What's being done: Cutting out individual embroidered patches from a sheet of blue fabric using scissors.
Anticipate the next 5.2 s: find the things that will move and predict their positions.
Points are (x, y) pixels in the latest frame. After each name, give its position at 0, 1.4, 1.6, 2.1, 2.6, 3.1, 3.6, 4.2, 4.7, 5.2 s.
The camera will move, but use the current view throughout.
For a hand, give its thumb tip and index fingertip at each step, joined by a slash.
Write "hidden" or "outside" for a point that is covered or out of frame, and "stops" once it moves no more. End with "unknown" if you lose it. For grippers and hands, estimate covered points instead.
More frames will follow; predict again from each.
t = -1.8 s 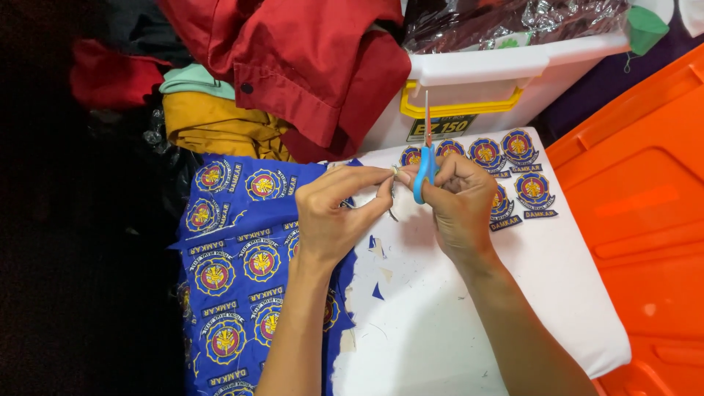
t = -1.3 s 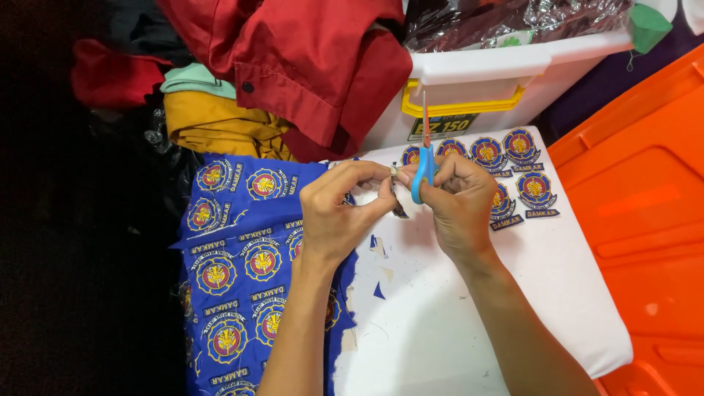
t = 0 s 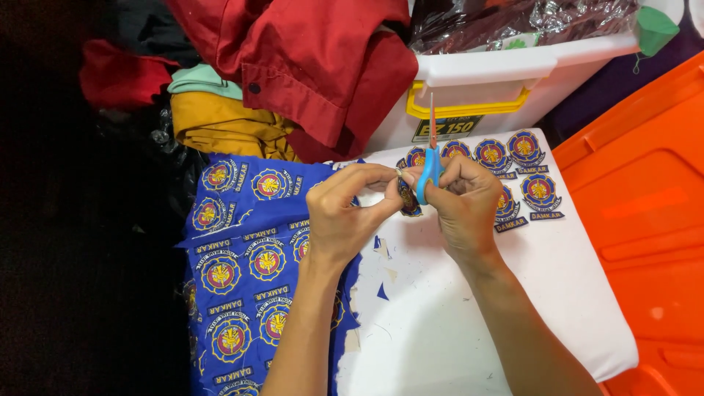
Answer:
blue-handled scissors: (432, 155) (404, 201) (401, 199) (401, 196) (401, 196) (428, 155) (464, 139) (441, 151) (436, 153) (435, 154)
cut-out embroidered DAMKAR patch: (407, 192) (372, 170) (367, 168) (367, 167) (365, 160) (387, 167) (425, 162) (402, 184) (403, 174) (404, 178)
left hand: (398, 179)/(398, 178) (359, 164)/(356, 157) (358, 162)/(355, 157) (359, 161)/(357, 157) (357, 161)/(358, 159) (371, 164)/(366, 160) (383, 200)/(379, 192) (399, 190)/(389, 157) (393, 178)/(380, 142) (382, 176)/(374, 159)
right hand: (403, 177)/(434, 192) (399, 235)/(425, 241) (398, 234)/(423, 241) (401, 228)/(424, 241) (401, 227)/(429, 240) (398, 183)/(432, 195) (437, 161)/(473, 177) (416, 173)/(451, 190) (410, 171)/(446, 189) (408, 172)/(442, 187)

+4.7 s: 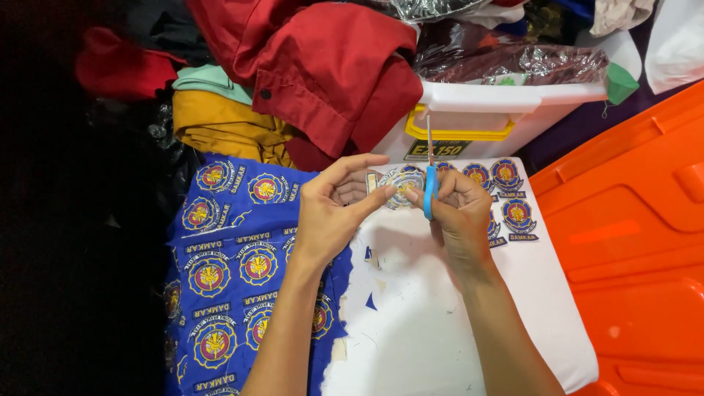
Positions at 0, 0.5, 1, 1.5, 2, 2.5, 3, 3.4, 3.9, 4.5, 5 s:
blue-handled scissors: (431, 171) (431, 172) (427, 174) (431, 172) (443, 174) (391, 211) (395, 205) (444, 167) (485, 152) (449, 168) (441, 168)
cut-out embroidered DAMKAR patch: (400, 188) (402, 192) (405, 194) (403, 190) (388, 173) (380, 159) (377, 156) (395, 170) (441, 164) (416, 179) (406, 179)
left hand: (392, 191)/(382, 157) (384, 187)/(378, 171) (387, 185)/(388, 185) (383, 187)/(383, 185) (369, 182)/(369, 173) (360, 167)/(360, 161) (356, 167)/(358, 162) (375, 180)/(375, 174) (414, 245)/(406, 223) (398, 183)/(387, 172) (388, 180)/(382, 172)
right hand: (406, 186)/(438, 205) (405, 186)/(434, 203) (398, 193)/(431, 207) (404, 194)/(436, 206) (423, 195)/(432, 211) (398, 239)/(399, 250) (402, 231)/(406, 247) (414, 188)/(434, 209) (452, 166)/(484, 193) (415, 181)/(447, 205) (410, 181)/(440, 205)

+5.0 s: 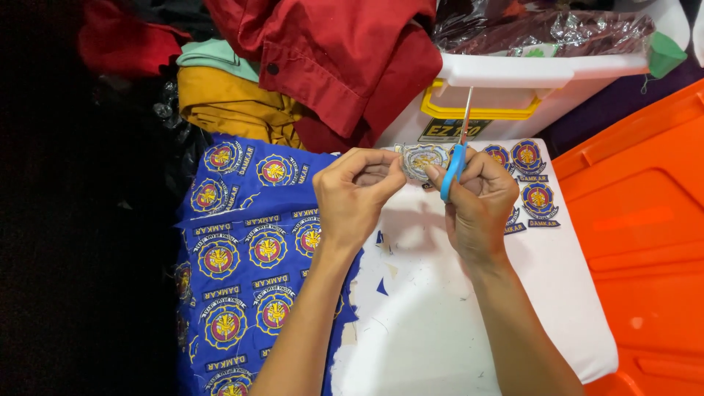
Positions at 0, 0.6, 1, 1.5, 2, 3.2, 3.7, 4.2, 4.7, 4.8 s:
blue-handled scissors: (460, 150) (496, 132) (487, 136) (454, 148) (445, 152) (404, 188) (404, 185) (405, 183) (408, 182) (424, 172)
cut-out embroidered DAMKAR patch: (421, 162) (452, 146) (443, 151) (427, 167) (425, 173) (390, 148) (388, 143) (384, 142) (380, 145) (382, 148)
left hand: (402, 163)/(395, 154) (408, 176)/(416, 178) (417, 190)/(401, 176) (411, 171)/(407, 157) (407, 168)/(412, 168) (366, 150)/(367, 149) (361, 148)/(365, 148) stops
right hand: (425, 164)/(457, 189) (463, 150)/(489, 178) (456, 153)/(485, 179) (427, 167)/(453, 186) (418, 174)/(448, 191) (404, 208)/(413, 237) (415, 195)/(417, 233) (423, 186)/(416, 229) (421, 192)/(420, 231) (427, 191)/(426, 220)

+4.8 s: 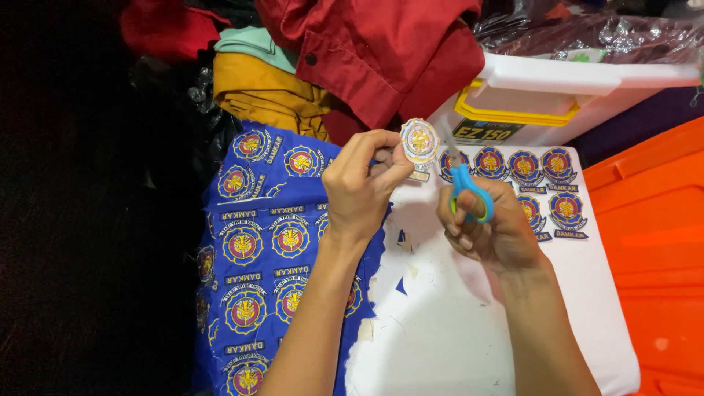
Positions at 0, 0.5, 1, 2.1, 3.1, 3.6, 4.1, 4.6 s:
blue-handled scissors: (459, 172) (466, 156) (468, 160) (431, 188) (430, 185) (491, 151) (528, 143) (506, 148)
cut-out embroidered DAMKAR patch: (419, 144) (447, 165) (437, 165) (424, 140) (426, 143) (447, 172) (475, 156) (454, 164)
left hand: (394, 143)/(397, 142) (433, 156)/(435, 148) (422, 155)/(418, 148) (397, 137)/(395, 133) (399, 137)/(395, 132) (423, 150)/(423, 146) (426, 224)/(420, 219) (445, 187)/(437, 158)
right hand: (461, 191)/(457, 221) (433, 177)/(466, 197) (439, 185)/(469, 204) (450, 196)/(436, 237) (441, 193)/(439, 235) (457, 168)/(491, 194) (491, 157)/(523, 187) (471, 166)/(501, 192)

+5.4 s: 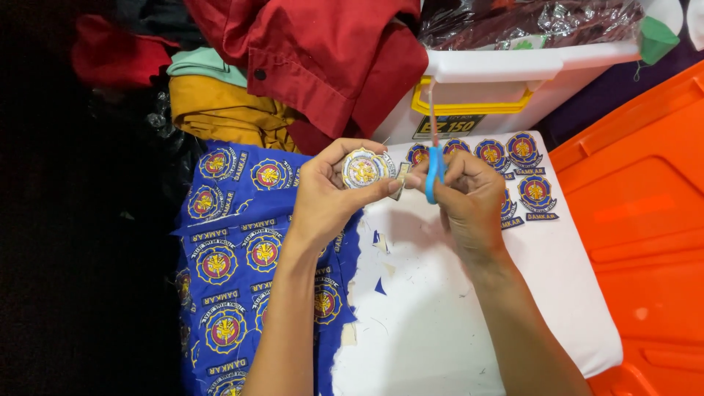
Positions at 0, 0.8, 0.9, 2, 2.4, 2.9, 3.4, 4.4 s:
blue-handled scissors: (436, 151) (426, 157) (430, 155) (433, 158) (445, 148) (417, 179) (400, 188) (450, 147)
cut-out embroidered DAMKAR patch: (370, 172) (381, 183) (385, 183) (398, 177) (402, 171) (382, 153) (379, 151) (405, 164)
left hand: (401, 188)/(383, 147) (405, 180)/(400, 166) (383, 167)/(389, 162) (391, 165)/(384, 155) (392, 166)/(391, 159) (362, 149)/(360, 145) (352, 143)/(356, 140) (361, 155)/(372, 161)
right hand: (408, 172)/(443, 190) (399, 186)/(433, 197) (402, 180)/(437, 194) (405, 181)/(439, 199) (414, 169)/(447, 193) (408, 211)/(414, 220) (406, 209)/(408, 233) (422, 171)/(458, 188)

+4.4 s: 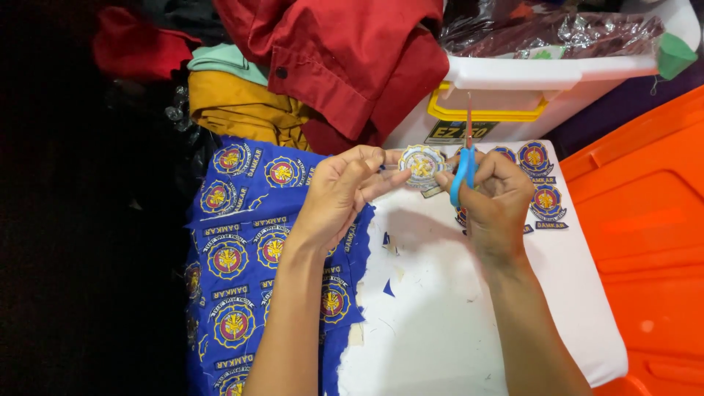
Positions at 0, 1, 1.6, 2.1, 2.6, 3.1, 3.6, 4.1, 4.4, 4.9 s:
blue-handled scissors: (468, 153) (477, 151) (477, 151) (497, 143) (472, 154) (468, 155) (464, 157) (479, 155) (464, 155) (473, 154)
cut-out embroidered DAMKAR patch: (422, 167) (430, 162) (431, 163) (448, 155) (427, 171) (422, 172) (413, 180) (421, 180) (425, 177) (434, 168)
left hand: (380, 157)/(390, 163) (413, 167)/(410, 155) (400, 168)/(399, 165) (412, 230)/(406, 197) (416, 179)/(408, 140) (399, 159)/(391, 138) (419, 181)/(407, 138) (402, 179)/(406, 180) (396, 172)/(414, 152) (417, 175)/(412, 168)
right hand: (438, 175)/(473, 193) (446, 170)/(479, 191) (446, 170)/(484, 193) (464, 160)/(501, 184) (440, 173)/(478, 192) (437, 176)/(474, 193) (431, 183)/(472, 196) (442, 178)/(480, 193) (436, 178)/(478, 196) (446, 170)/(484, 197)

